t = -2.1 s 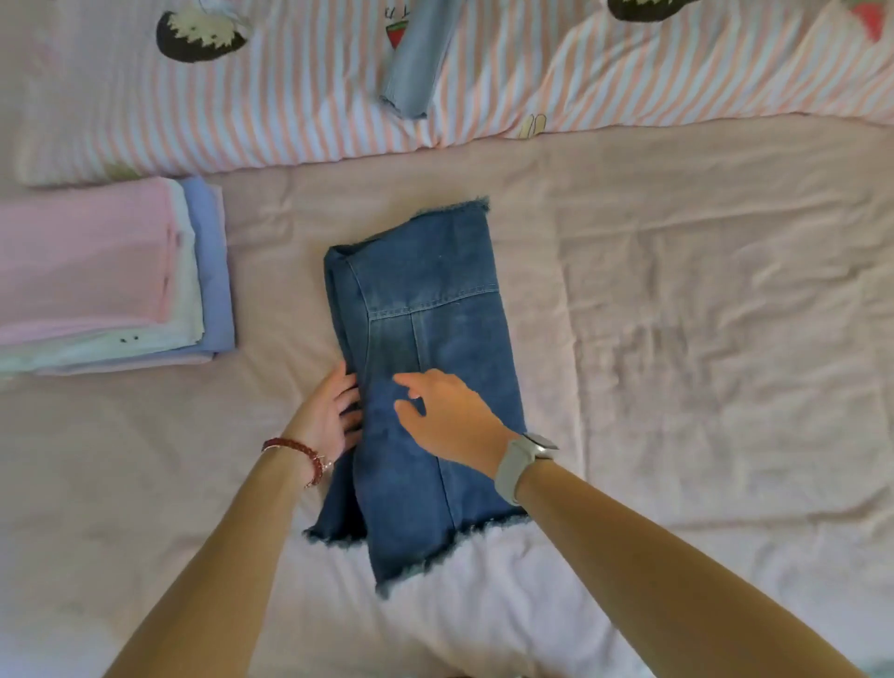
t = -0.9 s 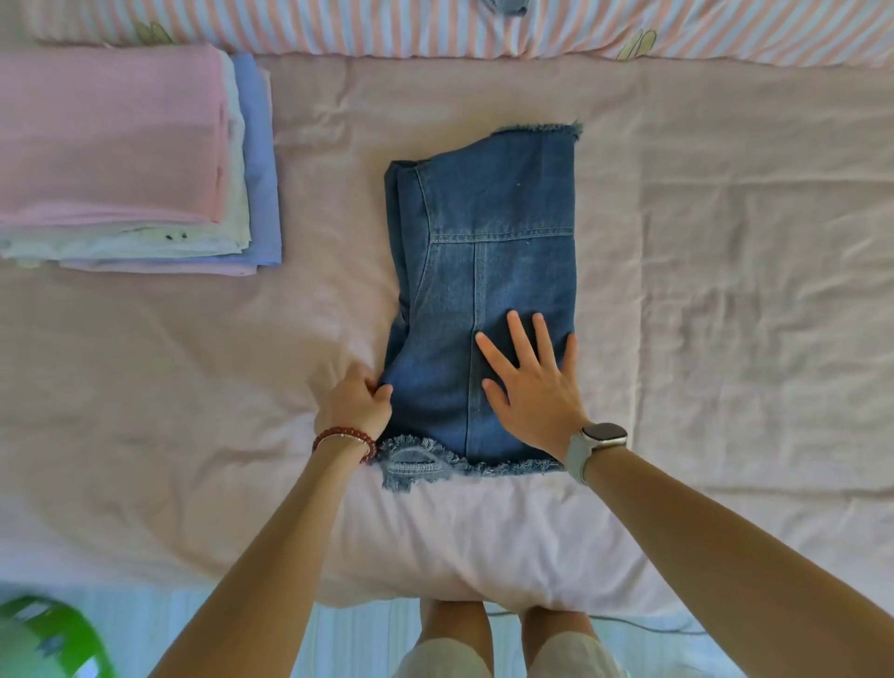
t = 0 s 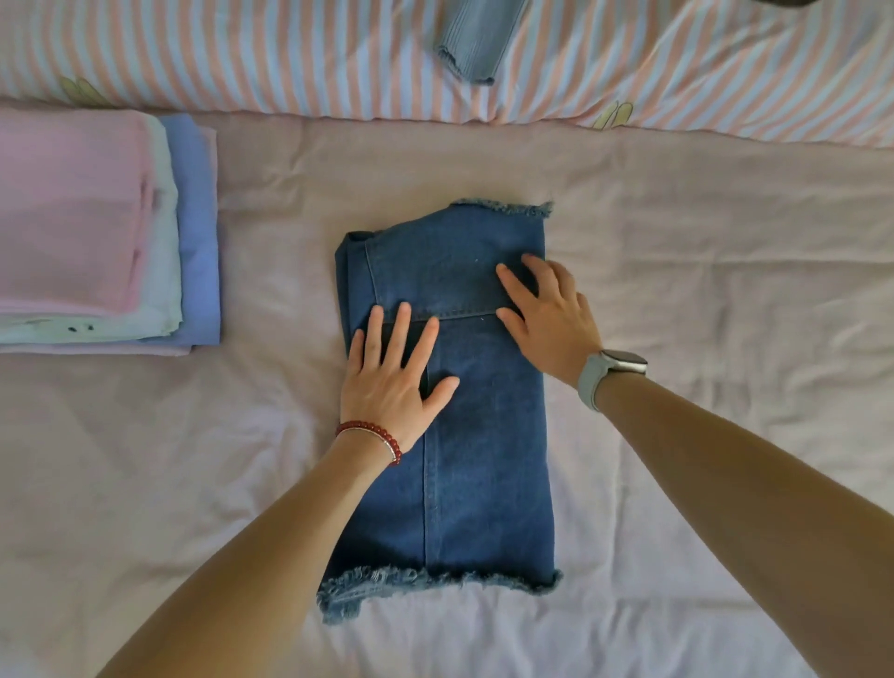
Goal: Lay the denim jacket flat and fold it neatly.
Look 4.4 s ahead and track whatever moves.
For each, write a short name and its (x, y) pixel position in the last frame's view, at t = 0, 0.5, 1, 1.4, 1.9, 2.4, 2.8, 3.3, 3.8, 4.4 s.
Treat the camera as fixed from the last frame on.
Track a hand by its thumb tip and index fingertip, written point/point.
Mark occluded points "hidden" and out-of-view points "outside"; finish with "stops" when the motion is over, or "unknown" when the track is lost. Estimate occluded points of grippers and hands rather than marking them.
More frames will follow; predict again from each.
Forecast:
blue denim jacket: (450, 403) (449, 406) (434, 433) (438, 526) (443, 510) (439, 495) (443, 519) (450, 545) outside outside
left hand: (451, 377)/(428, 314) (458, 379)/(430, 315) (386, 397)/(361, 364) (340, 472)/(356, 430) (400, 578)/(397, 462) (414, 542)/(405, 437) (403, 499)/(385, 433) (364, 496)/(355, 496) outside outside
right hand: (500, 307)/(504, 264) (442, 254)/(464, 214) (450, 330)/(447, 292) (444, 575)/(408, 513) (449, 617)/(430, 563) (454, 501)/(443, 452) (476, 501)/(468, 451) (536, 492)/(521, 525) outside/(7, 132) outside

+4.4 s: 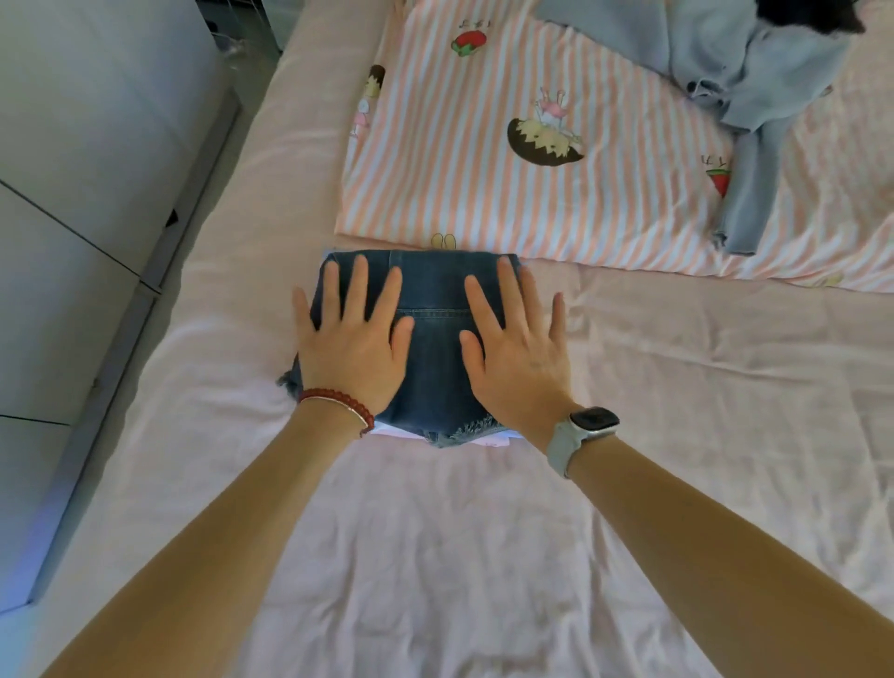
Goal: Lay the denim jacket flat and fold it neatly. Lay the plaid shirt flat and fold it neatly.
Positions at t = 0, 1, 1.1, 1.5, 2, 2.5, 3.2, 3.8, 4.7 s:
blue denim jacket: (423, 343) (394, 327) stops

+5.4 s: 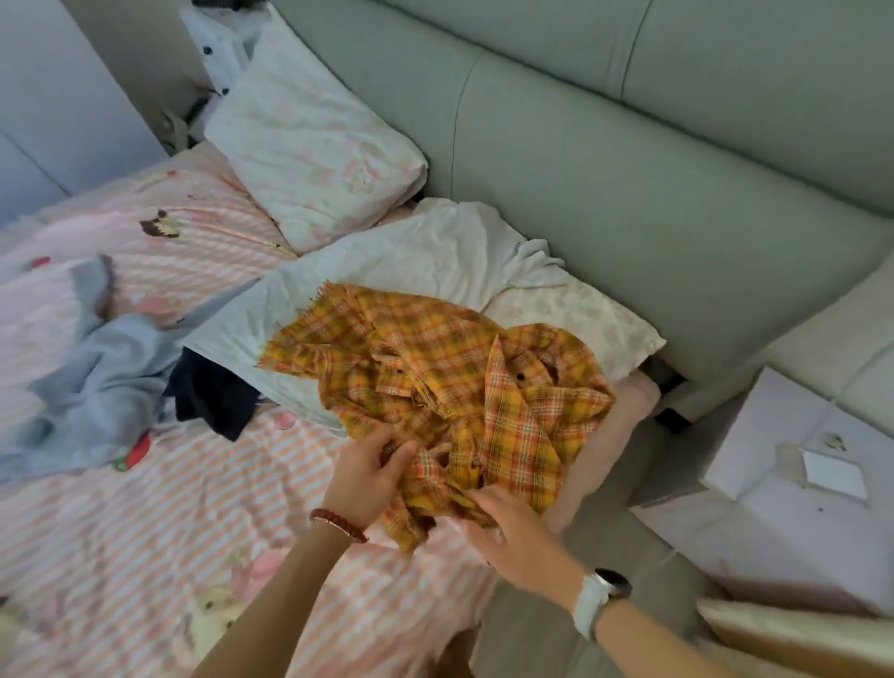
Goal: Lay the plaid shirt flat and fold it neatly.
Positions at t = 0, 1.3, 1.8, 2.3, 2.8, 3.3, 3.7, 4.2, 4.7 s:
yellow-orange plaid shirt: (447, 398) hidden hidden hidden hidden hidden hidden (181, 548) (231, 531)

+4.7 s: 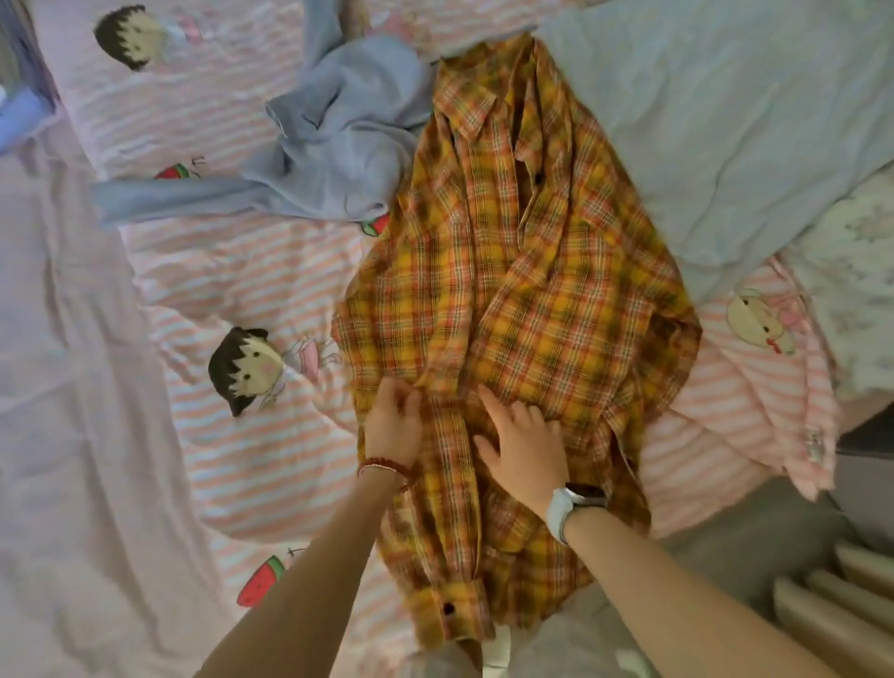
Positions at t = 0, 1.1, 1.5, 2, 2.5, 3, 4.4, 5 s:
yellow-orange plaid shirt: (503, 335) (477, 333) (475, 347) (471, 366) (470, 373) (483, 356) (522, 318) (491, 350)
left hand: (409, 387)/(408, 395) (414, 424)/(404, 427) (333, 420)/(331, 421) (296, 517)/(286, 534) (441, 501)/(432, 456) (570, 341)/(531, 322) (610, 376)/(583, 392) (517, 427)/(506, 435)
right hand: (474, 426)/(483, 377) (499, 470)/(492, 432) (574, 468)/(592, 448) (493, 539)/(498, 514) (596, 494)/(625, 455) (685, 368)/(672, 376) (633, 420)/(622, 392) (638, 458)/(623, 447)

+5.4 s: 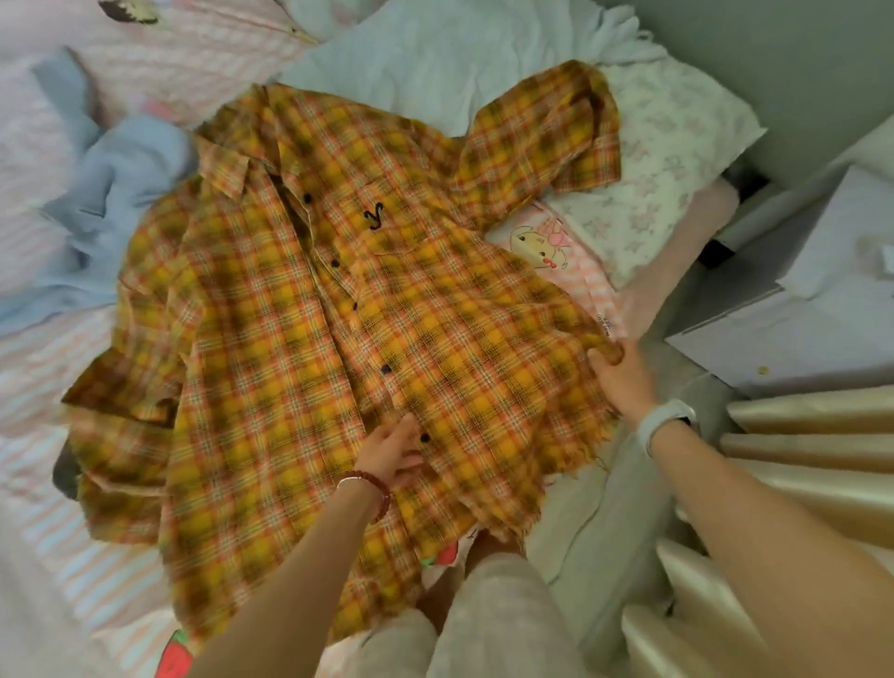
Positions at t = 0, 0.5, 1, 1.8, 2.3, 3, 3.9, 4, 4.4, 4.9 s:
yellow-orange plaid shirt: (356, 343) (360, 342) (370, 336) (338, 316) (327, 279) (316, 270) (336, 312) (338, 314) (324, 309) (334, 315)
left hand: (412, 413)/(409, 429) (415, 434)/(412, 440) (448, 449)/(408, 425) (242, 232)/(244, 229) (239, 171)/(239, 147) (228, 135)/(226, 135) (343, 320)/(318, 334) (332, 326)/(314, 335) (321, 324)/(310, 327) (333, 315)/(332, 324)
right hand: (592, 344)/(606, 337) (595, 375)/(589, 373) (593, 382)/(593, 342) (318, 218)/(317, 207) (276, 172)/(250, 138) (286, 143)/(271, 127) (365, 368)/(377, 358) (368, 371)/(385, 352) (371, 370)/(365, 354) (357, 441)/(371, 452)

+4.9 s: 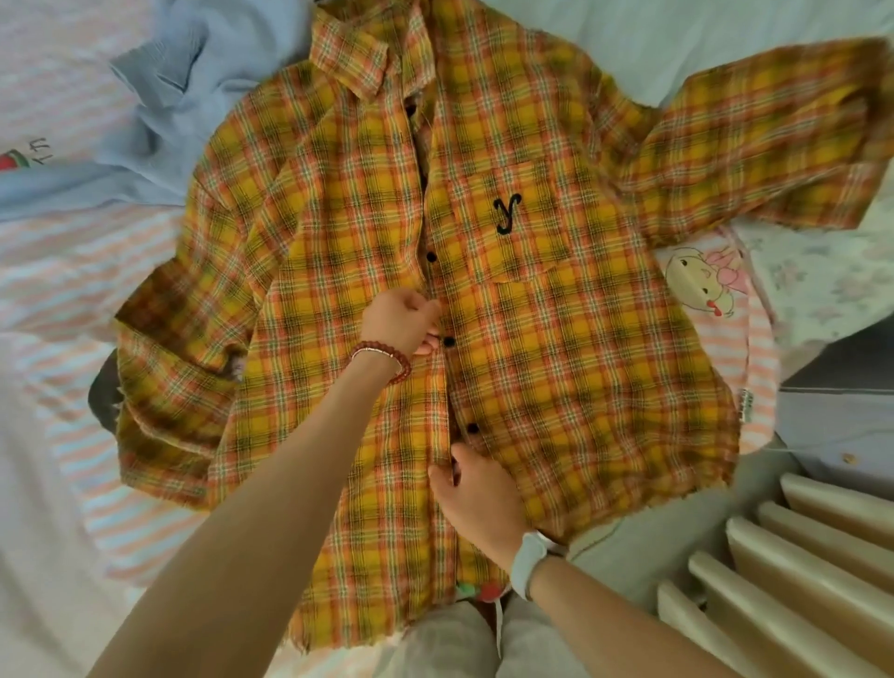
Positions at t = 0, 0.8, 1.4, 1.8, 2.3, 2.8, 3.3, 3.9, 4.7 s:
yellow-orange plaid shirt: (436, 301) (455, 337) (447, 324) (447, 324) (484, 241) (474, 280) (451, 327) (471, 323) (461, 301)
left hand: (435, 300)/(432, 312) (487, 466)/(467, 416) (449, 478)/(440, 422) (522, 280)/(516, 255) (641, 240)/(631, 203) (394, 120)/(443, 181) (332, 354)/(327, 357) (213, 347)/(150, 371) outside
right hand: (427, 458)/(439, 473) (533, 578)/(530, 571) (499, 460)/(481, 416) (674, 276)/(676, 248) outside/(889, 156) (522, 155)/(527, 173) (492, 317)/(490, 275) (333, 415)/(316, 373) (96, 439)/(97, 450)

